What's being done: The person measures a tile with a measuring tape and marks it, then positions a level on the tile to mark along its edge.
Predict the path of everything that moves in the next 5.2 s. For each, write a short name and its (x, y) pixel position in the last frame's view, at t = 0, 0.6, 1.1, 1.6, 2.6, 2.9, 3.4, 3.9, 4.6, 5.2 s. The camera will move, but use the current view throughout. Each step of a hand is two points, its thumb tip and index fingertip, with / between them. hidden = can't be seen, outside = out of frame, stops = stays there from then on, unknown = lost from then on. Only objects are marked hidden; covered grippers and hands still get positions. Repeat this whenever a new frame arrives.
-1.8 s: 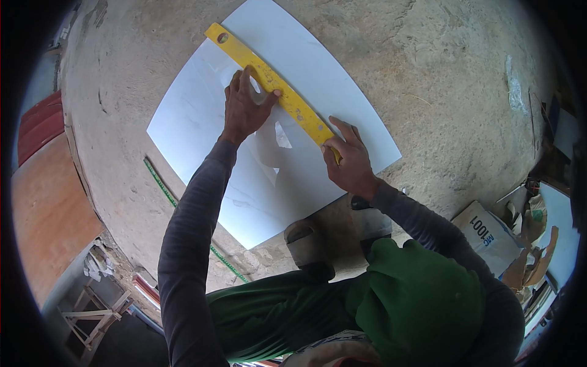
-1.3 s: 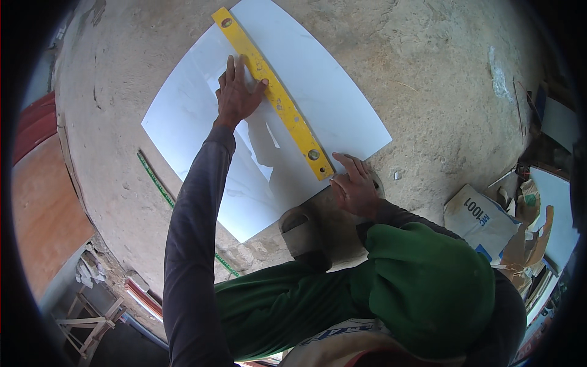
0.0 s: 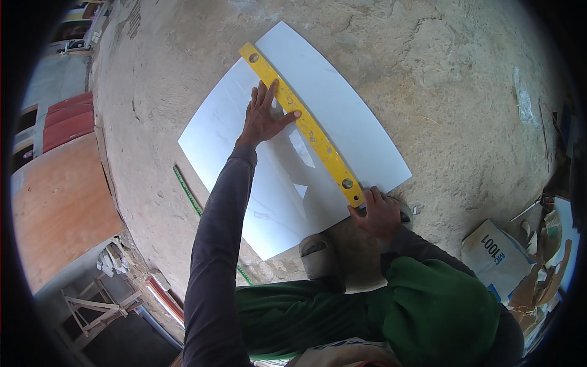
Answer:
right hand: (352, 209)/(367, 195) (353, 209)/(365, 194) (355, 205)/(368, 191) (359, 202)/(372, 185) (358, 205)/(372, 189) (358, 204)/(371, 189) (357, 205)/(371, 189) (358, 204)/(372, 188) (361, 210)/(374, 193) (364, 212)/(378, 196)

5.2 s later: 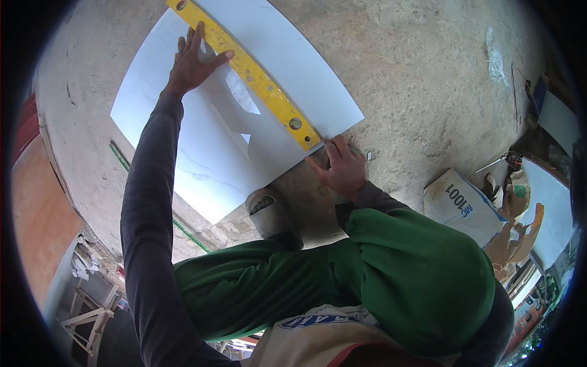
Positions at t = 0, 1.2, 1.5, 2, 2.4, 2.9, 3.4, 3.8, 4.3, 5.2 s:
right hand: (311, 160)/(325, 142) (311, 152)/(325, 137) (311, 155)/(323, 140) (311, 154)/(325, 139) (309, 154)/(323, 139) (311, 155)/(324, 139) (310, 155)/(322, 139) (310, 156)/(323, 139) (312, 154)/(325, 137) (349, 119)/(337, 110)

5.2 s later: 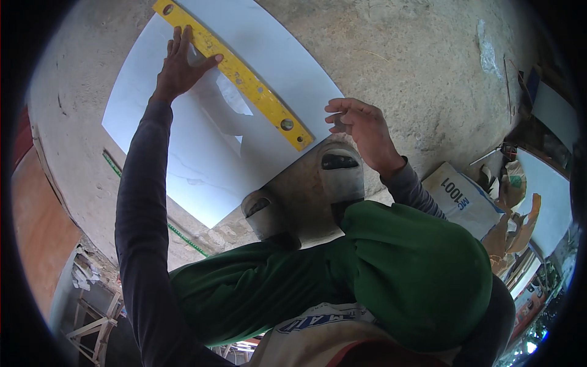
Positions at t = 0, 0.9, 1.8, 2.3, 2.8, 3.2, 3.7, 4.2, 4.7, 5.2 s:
small grey marking disc: (338, 119) (325, 89) (324, 103) hidden hidden hidden (315, 129) (315, 129) (310, 130) hidden
left hand: (220, 59)/(186, 26) (229, 65)/(192, 26) (233, 67)/(193, 26) (237, 66)/(196, 26) (232, 70)/(192, 30) unknown
right hand: (345, 117)/(332, 108) (334, 86)/(326, 87) (323, 108)/(325, 102) (303, 151)/(317, 129) (302, 149)/(314, 132) (300, 150)/(312, 132) (301, 151)/(313, 132) (300, 150)/(312, 130) (298, 152)/(309, 132) (302, 149)/(314, 132)

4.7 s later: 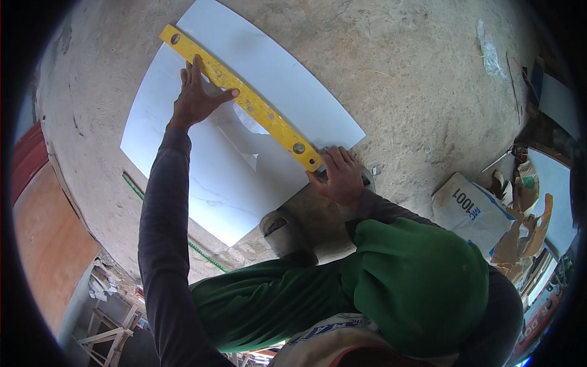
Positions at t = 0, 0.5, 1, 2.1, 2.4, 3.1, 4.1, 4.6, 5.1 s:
yellow spirit level: (245, 96) (246, 89) (246, 92) (247, 94) (253, 95) (244, 91) (238, 82) (239, 86) (242, 86)
small grey marking disc: (323, 151) hidden hidden (327, 150) (317, 104) (224, 36) (204, 38) (222, 52) (242, 69)
left hand: (236, 94)/(194, 58) (243, 95)/(202, 56) (243, 92)/(200, 54) (239, 90)/(198, 53) (241, 90)/(200, 52) (241, 97)/(200, 56) (246, 96)/(207, 56) (245, 96)/(204, 57) (247, 91)/(207, 52)
right hand: (313, 173)/(321, 154) (316, 170)/(326, 153) (315, 171)/(325, 152) (317, 169)/(325, 150) (323, 112)/(318, 100) (226, 38)/(229, 42) (204, 45)/(213, 39) (188, 44)/(196, 36) (246, 71)/(253, 74)

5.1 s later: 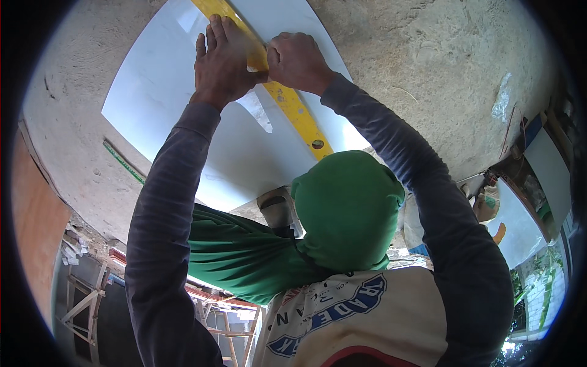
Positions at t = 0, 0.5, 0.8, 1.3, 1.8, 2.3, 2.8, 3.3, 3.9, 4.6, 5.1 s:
small grey marking disc: (267, 46) (295, 84) (294, 82) (290, 79) hidden hidden hidden (293, 83) (274, 56) (283, 67) (290, 75)
right hand: (272, 51)/(278, 55) (299, 91)/(302, 94) (296, 88)/(301, 93) (293, 86)/(296, 89) (217, 11)/(228, 4) outside (270, 51)/(275, 55) (297, 92)/(298, 91) (277, 61)/(282, 66) outside (291, 83)/(296, 86)

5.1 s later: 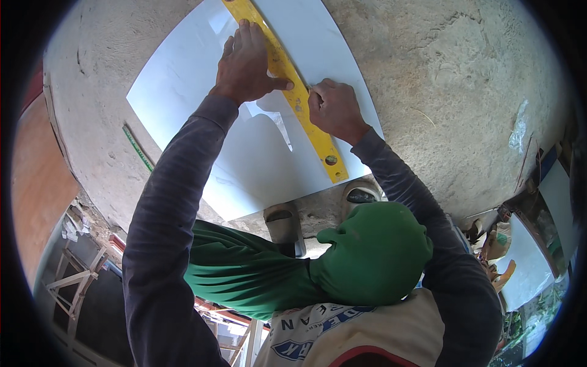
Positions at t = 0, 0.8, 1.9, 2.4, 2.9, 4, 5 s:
yellow spirit level: (285, 75) (259, 93) (298, 131) (295, 137) (293, 130) (295, 110) (337, 158)
green measuring tape: (150, 166) (150, 166) (150, 166) (150, 166) (165, 192) (147, 205) (265, 121)
small grey marking disc: (311, 87) (384, 135) hidden hidden hidden hidden hidden
left hand: (286, 81)/(254, 21) (261, 61)/(226, 48) (266, 155)/(269, 154) (250, 167)/(237, 149) (166, 193)/(154, 200) (176, 229)/(183, 224) (347, 208)/(352, 200)
right hand: (311, 95)/(316, 99) (385, 141)/(384, 143) (349, 146)/(353, 142) (445, 127)/(450, 132) (424, 126)/(421, 127) (402, 71)/(400, 74) (354, 206)/(357, 205)

